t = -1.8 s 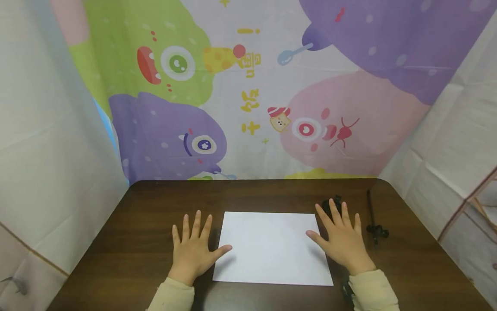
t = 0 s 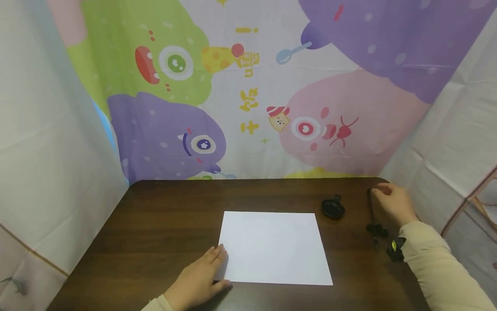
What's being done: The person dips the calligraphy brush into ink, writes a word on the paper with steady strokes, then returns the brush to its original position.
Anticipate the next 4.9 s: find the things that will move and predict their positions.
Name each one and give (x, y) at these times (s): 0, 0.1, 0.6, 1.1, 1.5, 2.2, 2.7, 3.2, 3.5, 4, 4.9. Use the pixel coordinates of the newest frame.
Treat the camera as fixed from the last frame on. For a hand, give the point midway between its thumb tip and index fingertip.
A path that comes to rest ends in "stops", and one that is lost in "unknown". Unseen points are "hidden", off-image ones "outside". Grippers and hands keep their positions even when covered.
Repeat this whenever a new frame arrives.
dark calligraphy brush: (372, 214) (372, 214) (372, 214) (371, 214) (371, 214) (373, 214) (375, 207) (375, 191) (374, 181) (376, 165) (368, 164)
left hand: (227, 262) (228, 266) (230, 275) stops
right hand: (367, 184) (367, 188) (369, 199) (368, 207) (367, 210) (365, 211) (367, 203) (364, 186) (365, 178) (366, 167) (357, 167)

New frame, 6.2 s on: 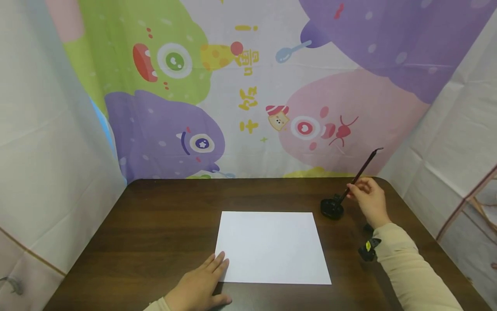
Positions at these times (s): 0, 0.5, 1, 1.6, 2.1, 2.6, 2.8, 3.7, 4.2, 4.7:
dark calligraphy brush: (355, 181) (356, 182) (359, 180) (359, 181) (362, 177) (369, 170) (369, 167) (333, 161) (307, 163) (280, 171)
right hand: (343, 184) (344, 181) (345, 180) (349, 179) (352, 175) (358, 169) (357, 166) (323, 161) (298, 164) (272, 174)

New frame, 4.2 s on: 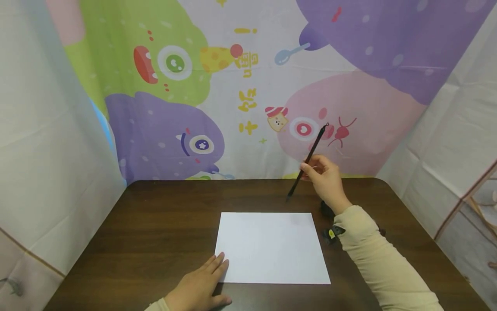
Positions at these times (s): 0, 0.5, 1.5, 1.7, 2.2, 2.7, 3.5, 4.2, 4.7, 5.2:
dark calligraphy brush: (306, 163) (279, 171) (251, 190) (248, 192) (242, 193) (239, 194) (238, 199) (237, 204) (238, 207) (237, 212)
right hand: (297, 164) (271, 175) (245, 189) (242, 191) (237, 192) (234, 192) (233, 198) (232, 202) (233, 205) (232, 210)

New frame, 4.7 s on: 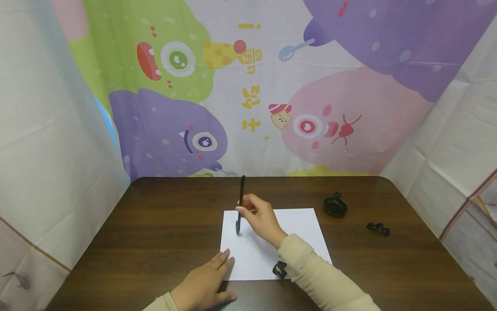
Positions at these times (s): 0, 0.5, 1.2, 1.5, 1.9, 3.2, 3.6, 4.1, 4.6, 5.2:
dark calligraphy brush: (241, 205) (240, 209) (242, 206) (246, 195) (248, 191) (248, 196) (248, 197) (249, 200) (251, 203) (252, 207)
right hand: (235, 203) (235, 208) (237, 206) (241, 195) (242, 190) (242, 195) (242, 197) (244, 200) (245, 203) (246, 206)

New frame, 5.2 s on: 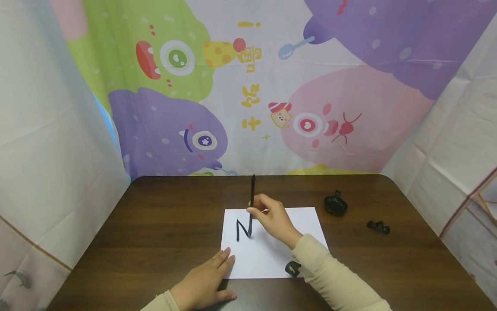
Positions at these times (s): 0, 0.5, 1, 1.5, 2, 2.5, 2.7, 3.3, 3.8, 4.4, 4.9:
dark calligraphy brush: (252, 206) (252, 206) (253, 204) (253, 201) (252, 199) (252, 195) (252, 193) (252, 190) (253, 189) (259, 190) (259, 193)
right hand: (246, 205) (247, 207) (247, 204) (247, 201) (247, 197) (246, 193) (246, 192) (247, 189) (248, 187) (252, 189) (253, 192)

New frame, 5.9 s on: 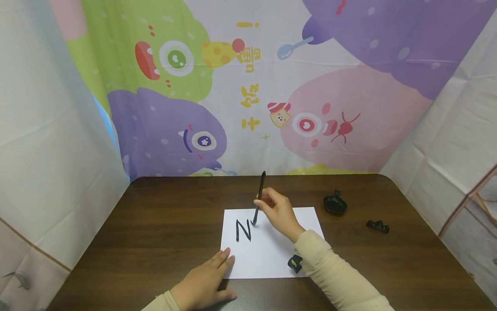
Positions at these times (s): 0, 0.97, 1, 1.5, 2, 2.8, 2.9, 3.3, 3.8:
dark calligraphy brush: (259, 198) (261, 203) (261, 204) (263, 208) (264, 208) (266, 203) (267, 202) (267, 201) (268, 197)
right hand: (253, 198) (255, 204) (255, 204) (256, 207) (258, 208) (260, 202) (260, 201) (261, 199) (261, 197)

